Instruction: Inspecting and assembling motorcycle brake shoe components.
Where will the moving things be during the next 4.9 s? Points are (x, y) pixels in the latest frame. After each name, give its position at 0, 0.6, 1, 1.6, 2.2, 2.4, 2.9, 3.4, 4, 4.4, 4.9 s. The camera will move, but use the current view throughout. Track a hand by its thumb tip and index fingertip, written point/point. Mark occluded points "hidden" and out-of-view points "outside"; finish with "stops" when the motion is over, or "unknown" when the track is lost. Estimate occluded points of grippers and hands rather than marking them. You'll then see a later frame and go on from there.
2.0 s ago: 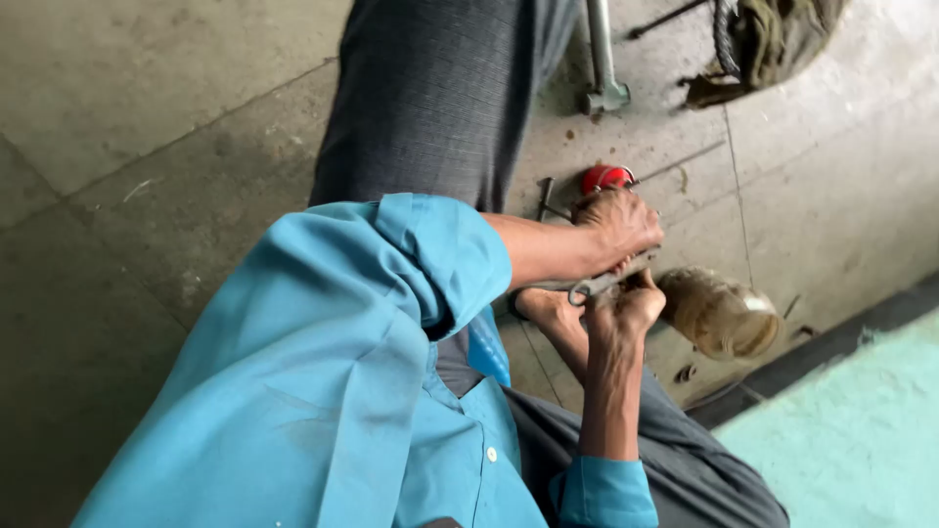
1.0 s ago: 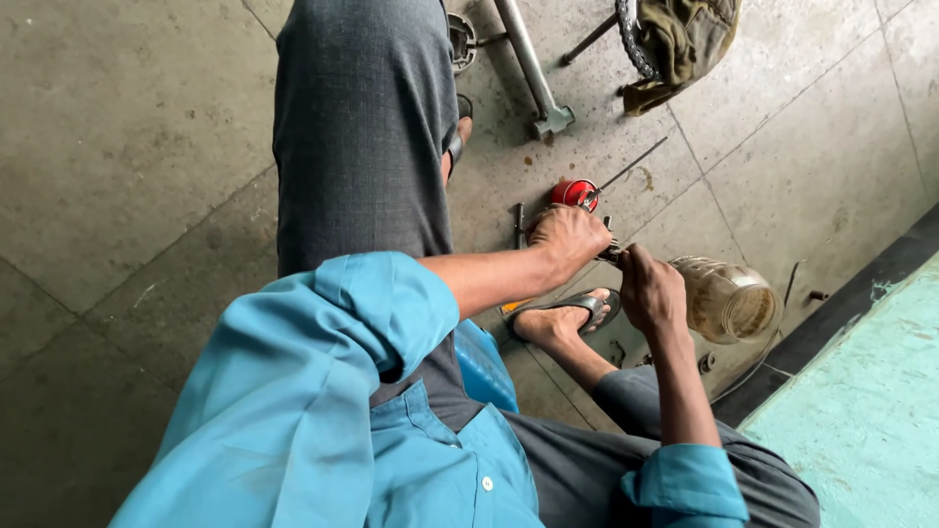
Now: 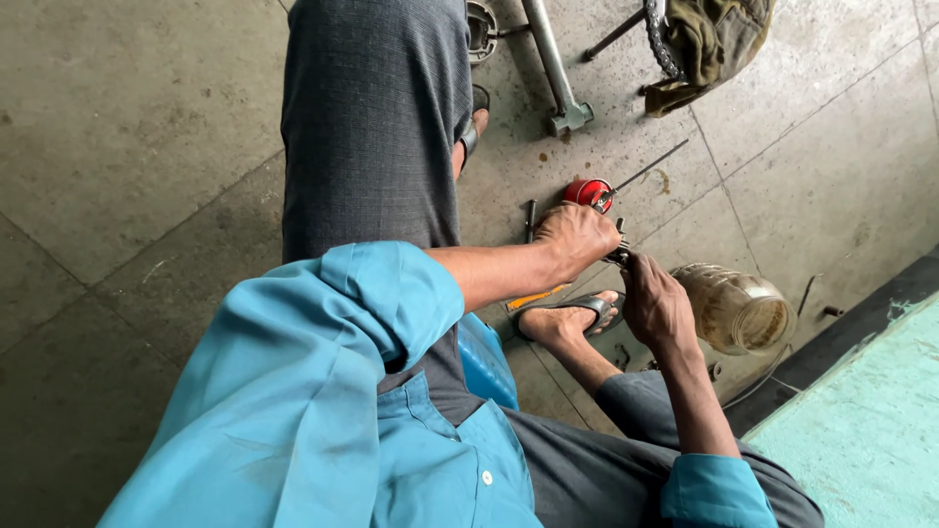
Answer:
flat steel ring spanner: (625, 258) (622, 261) (619, 262) (620, 262) (625, 264) (624, 262) (632, 262) (630, 259) (628, 259) (648, 265) hidden
right hand: (625, 275)/(629, 266) (617, 273)/(624, 275) (613, 267)/(619, 275) (619, 263)/(621, 277) (625, 270)/(630, 272) (623, 269)/(632, 272) (625, 271)/(633, 267) (623, 267)/(633, 257) (628, 254)/(632, 260) (646, 270)/(647, 271) (628, 279)/(654, 262)

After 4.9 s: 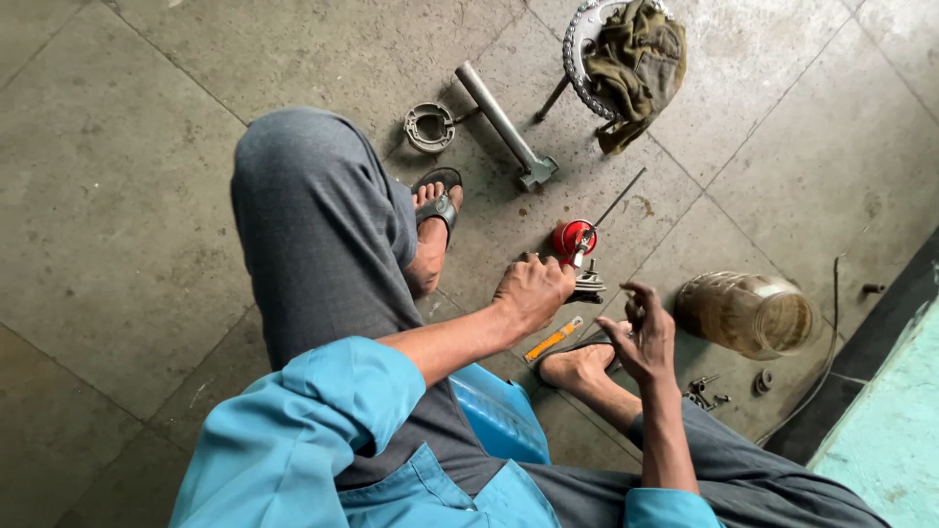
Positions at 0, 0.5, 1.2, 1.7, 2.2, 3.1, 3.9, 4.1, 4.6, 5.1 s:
round metal brake backing plate with lever: (575, 283) (581, 286) (584, 289) (583, 288) (582, 290) (577, 286) (578, 286) (579, 283) (575, 285) (587, 250)
flat steel ring spanner: hidden hidden hidden hidden hidden (607, 300) (600, 301) (600, 298) (600, 301) (624, 277)
left hand: (541, 295)/(552, 276) (547, 289)/(555, 279) (549, 295)/(557, 281) (549, 285)/(556, 277) (545, 288)/(563, 269) (545, 295)/(561, 271) (540, 291)/(552, 273) (542, 293)/(553, 269) (544, 298)/(555, 275) (556, 262)/(571, 237)
right hand: (605, 313)/(625, 289) (584, 305)/(602, 271) (584, 301)/(591, 270) (579, 305)/(609, 256) (581, 301)/(593, 268) (607, 307)/(611, 292) (596, 306)/(607, 295) (595, 305)/(606, 299) (600, 303)/(607, 292) (614, 284)/(623, 283)

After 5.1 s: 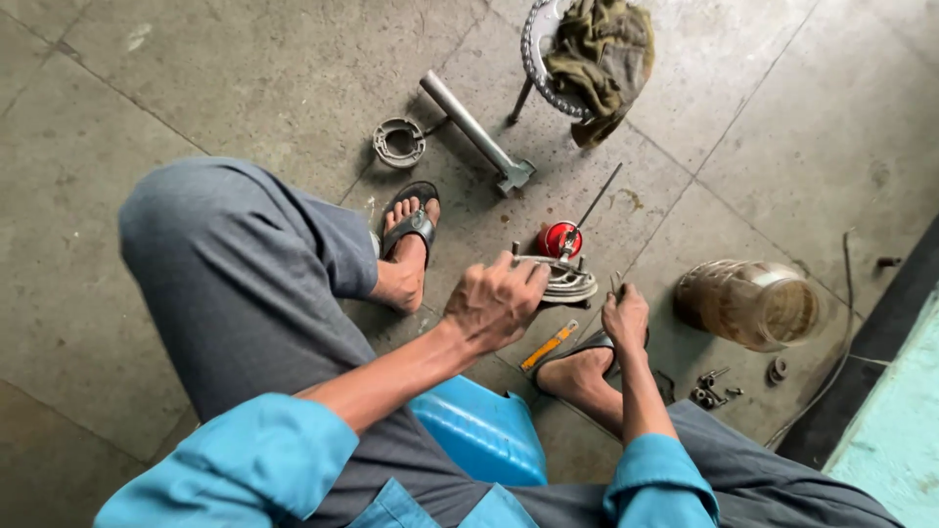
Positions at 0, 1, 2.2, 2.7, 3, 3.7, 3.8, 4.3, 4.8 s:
round metal brake backing plate with lever: (555, 282) (586, 242) (544, 206) (573, 244) (608, 272) (544, 249) (548, 253) (584, 295) (610, 312)
flat steel ring spanner: (616, 287) hidden hidden hidden (647, 321) stops
left hand: (524, 297)/(537, 270) (591, 262)/(573, 222) (487, 148)/(525, 162) (519, 176)/(556, 196) (569, 244)/(569, 244) (544, 281)/(537, 242) (543, 284)/(538, 248) (578, 316)/(588, 261) (576, 355)/(598, 304)
right hand: (610, 292)/(620, 290) (633, 260)/(632, 234) (498, 290)/(500, 281) (545, 348)/(554, 364) (554, 332)/(540, 350) (552, 315)/(557, 310) (568, 282)/(559, 294) (564, 394)/(604, 338) (612, 355)/(619, 346)

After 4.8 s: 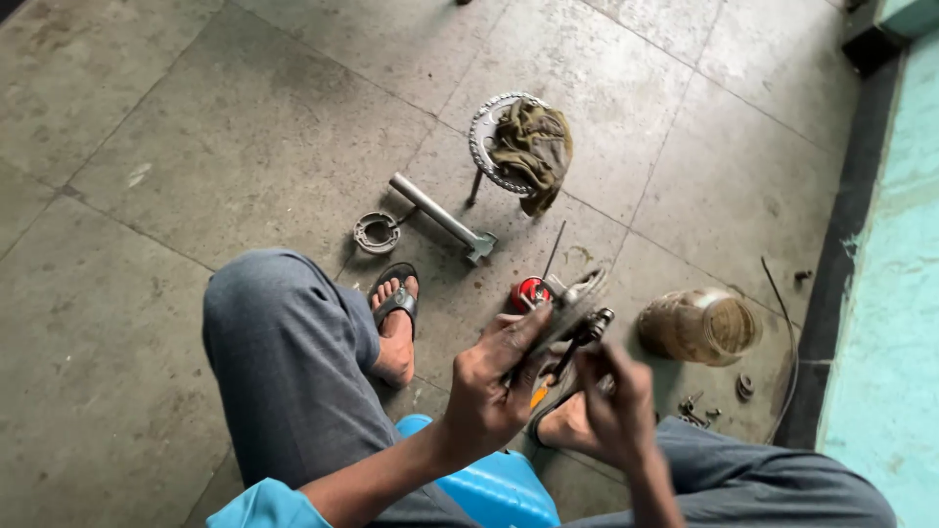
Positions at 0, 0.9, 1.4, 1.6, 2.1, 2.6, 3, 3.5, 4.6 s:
round metal brake backing plate with lever: (565, 320) (557, 318) (567, 311) (565, 310) (580, 321) (576, 330) (582, 351) (576, 339) (505, 334)
left hand: (541, 351)/(546, 304) (539, 352)/(545, 305) (539, 350)/(547, 301) (540, 348)/(547, 298) (546, 358)/(554, 311) (544, 340)/(551, 297) (529, 328)/(545, 286) (532, 314)/(556, 293) (515, 339)/(499, 321)
right hand: (581, 363)/(585, 354) (559, 425)/(574, 390) (580, 362)/(599, 329) (571, 382)/(579, 355) (623, 364)/(628, 303) (590, 379)/(592, 353) (592, 348)/(607, 314) (593, 322)/(596, 305) (595, 329)/(609, 326)

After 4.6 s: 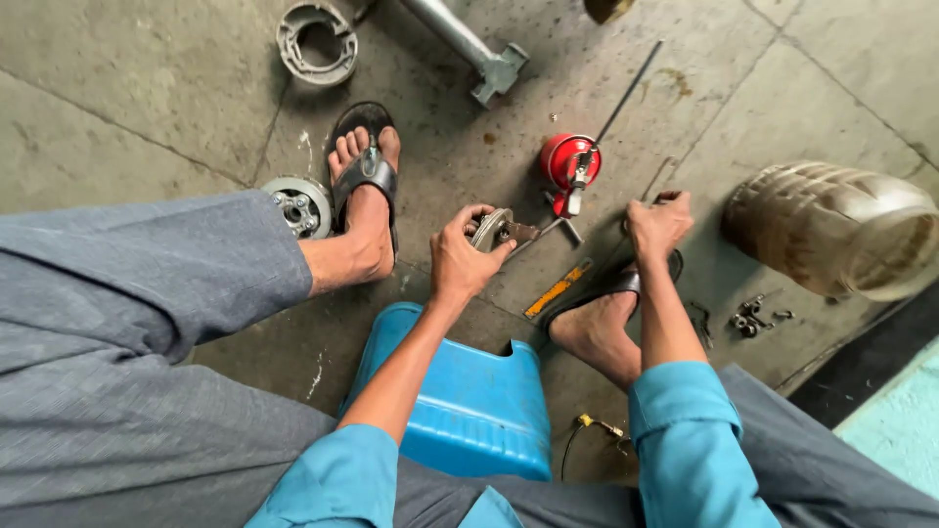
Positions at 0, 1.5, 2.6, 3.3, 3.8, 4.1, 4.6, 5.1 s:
round metal brake backing plate with lever: (494, 230) outside outside outside outside outside outside (329, 383)
flat steel ring spanner: (654, 188) hidden outside outside outside outside outside (623, 278)
left hand: (509, 241)/(488, 209) outside outside outside outside outside outside (360, 415)/(312, 381)

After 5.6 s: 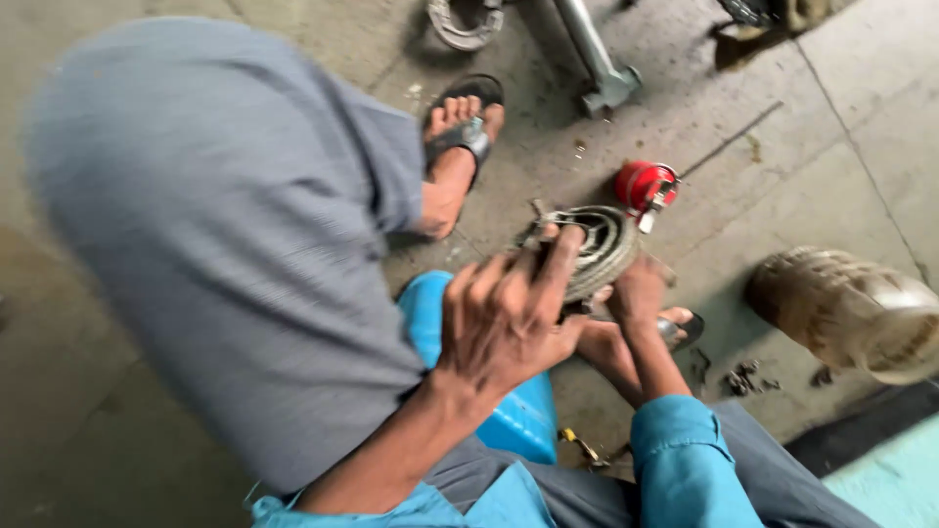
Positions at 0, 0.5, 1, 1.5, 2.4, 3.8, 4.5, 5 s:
round metal brake backing plate with lever: (578, 255) (582, 278) (570, 372) (540, 404) (560, 267) (575, 314) stops
flat steel ring spanner: (662, 312) (640, 286) stops
long thin T-handle socket wrench: (544, 490) (600, 520) outside (588, 507) outside (627, 439) (655, 438) (650, 425)
left hand: (592, 307)/(571, 227) (584, 316)/(601, 251) (581, 401)/(587, 306) (563, 432)/(542, 341) (564, 284)/(554, 245) (561, 324)/(589, 299) (551, 331)/(590, 300) (552, 332)/(589, 300)
right hand: (611, 277)/(620, 255) (567, 306)/(565, 279) outside/(663, 441) outside/(601, 478) (715, 502)/(719, 476) (696, 479)/(687, 440) (702, 484)/(693, 457) (695, 471)/(687, 447)

